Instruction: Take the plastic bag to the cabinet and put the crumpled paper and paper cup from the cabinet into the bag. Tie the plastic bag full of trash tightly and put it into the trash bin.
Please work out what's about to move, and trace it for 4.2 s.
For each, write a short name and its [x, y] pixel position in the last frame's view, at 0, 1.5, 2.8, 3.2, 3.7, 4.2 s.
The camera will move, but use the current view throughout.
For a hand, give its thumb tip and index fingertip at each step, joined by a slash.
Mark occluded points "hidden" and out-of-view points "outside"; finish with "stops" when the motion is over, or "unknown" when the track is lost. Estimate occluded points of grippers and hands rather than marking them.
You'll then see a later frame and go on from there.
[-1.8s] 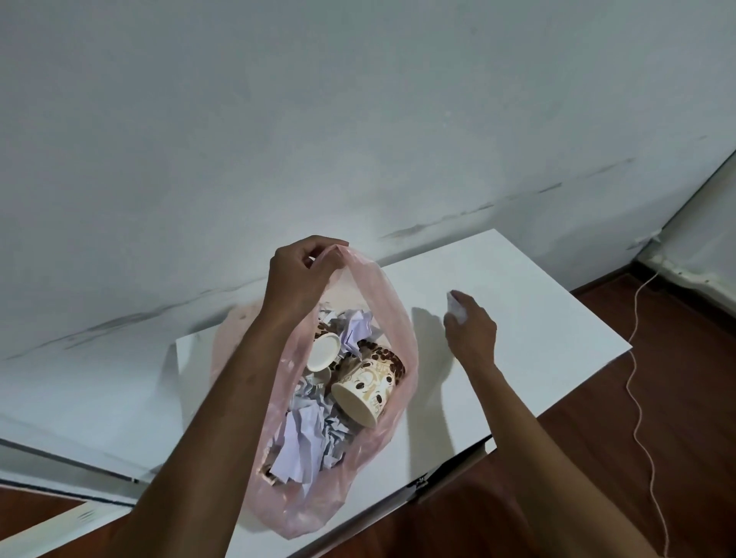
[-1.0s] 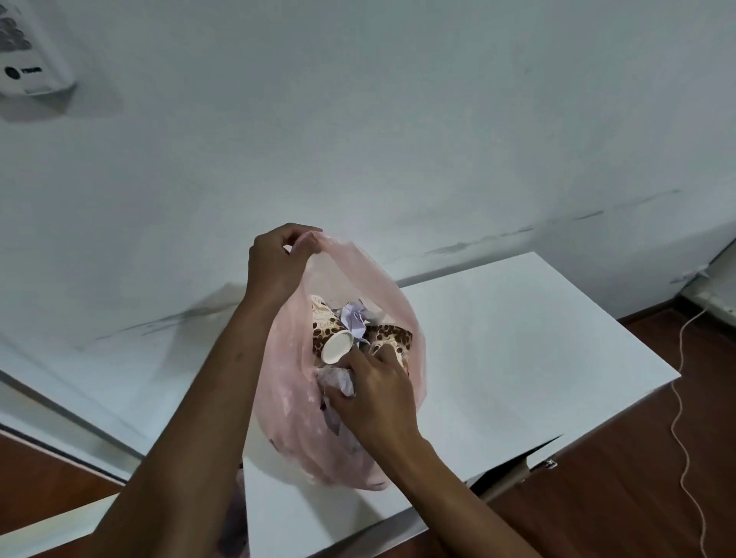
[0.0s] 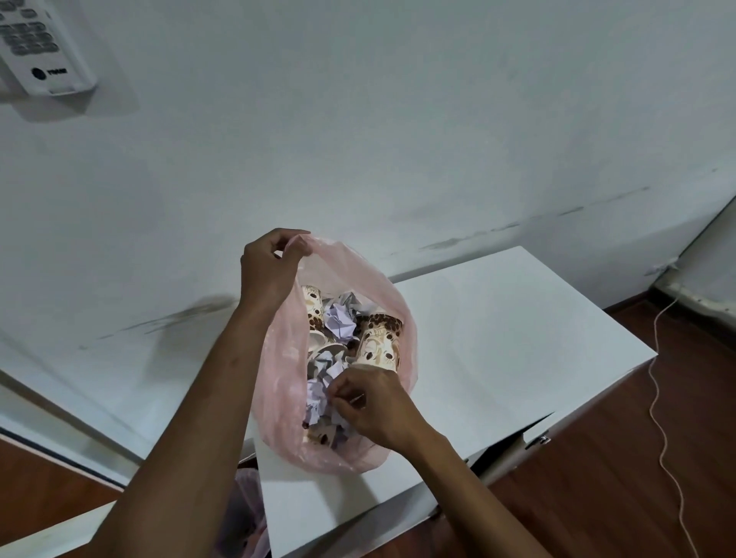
pink plastic bag: [337, 357] [325, 346] [307, 298] [317, 344] [317, 340] [314, 345]
left hand: [301, 244]/[310, 244] [203, 304]/[179, 316] [90, 211]/[121, 221] [154, 231]/[182, 249] [195, 279]/[185, 260] [164, 266]/[189, 273]
right hand: [336, 398]/[328, 395] [416, 261]/[426, 273] [438, 179]/[419, 184] [416, 228]/[424, 233] [393, 264]/[410, 239] [406, 239]/[379, 236]

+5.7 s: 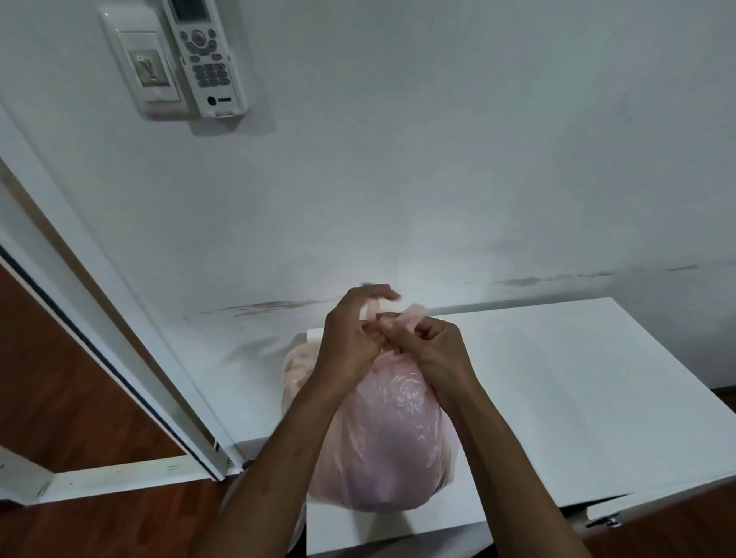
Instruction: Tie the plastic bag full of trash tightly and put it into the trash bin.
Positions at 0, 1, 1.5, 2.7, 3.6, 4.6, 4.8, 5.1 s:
pink plastic bag: [377, 423] [379, 436] [380, 427] [391, 392] [341, 377] [160, 418] [190, 424] [233, 460]
left hand: [403, 319]/[384, 297] [383, 335]/[376, 356] [382, 316]/[393, 325] [320, 312]/[330, 325] [234, 297]/[246, 308] [106, 373]/[108, 379] [153, 406]/[156, 404] [202, 461]/[208, 453]
right hand: [387, 319]/[379, 318] [399, 311]/[390, 320] [405, 331]/[396, 320] [446, 334]/[451, 348] [396, 307]/[407, 316] [206, 361]/[208, 363] [231, 396]/[231, 399] [267, 443]/[266, 448]

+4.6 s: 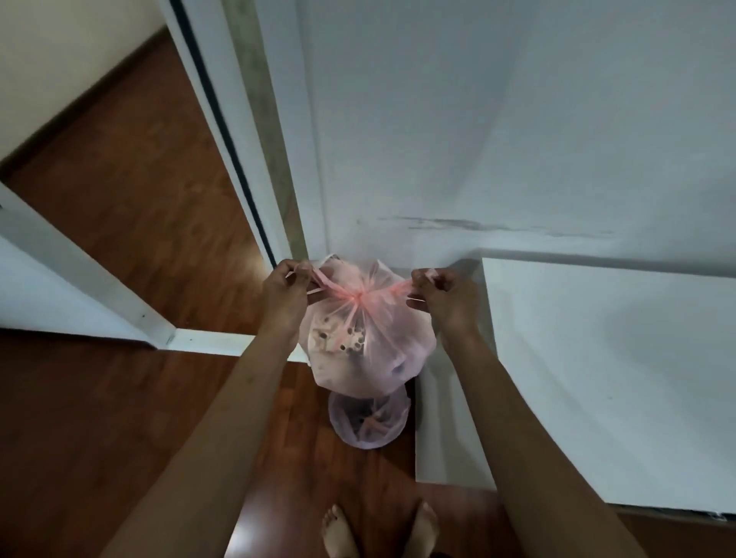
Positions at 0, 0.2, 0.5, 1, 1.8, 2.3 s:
pink plastic bag: [366, 328] [365, 332] [371, 365] [370, 390] [367, 400] [367, 396]
left hand: [308, 269]/[315, 276] [327, 306]/[333, 306] [343, 360]/[347, 353] [342, 392]/[343, 392] [369, 407]/[362, 391] [362, 408]/[354, 390]
right hand: [412, 277]/[415, 280] [402, 312]/[406, 316] [401, 356]/[401, 361] [386, 403]/[385, 405] [371, 398]/[386, 379] [365, 407]/[383, 391]

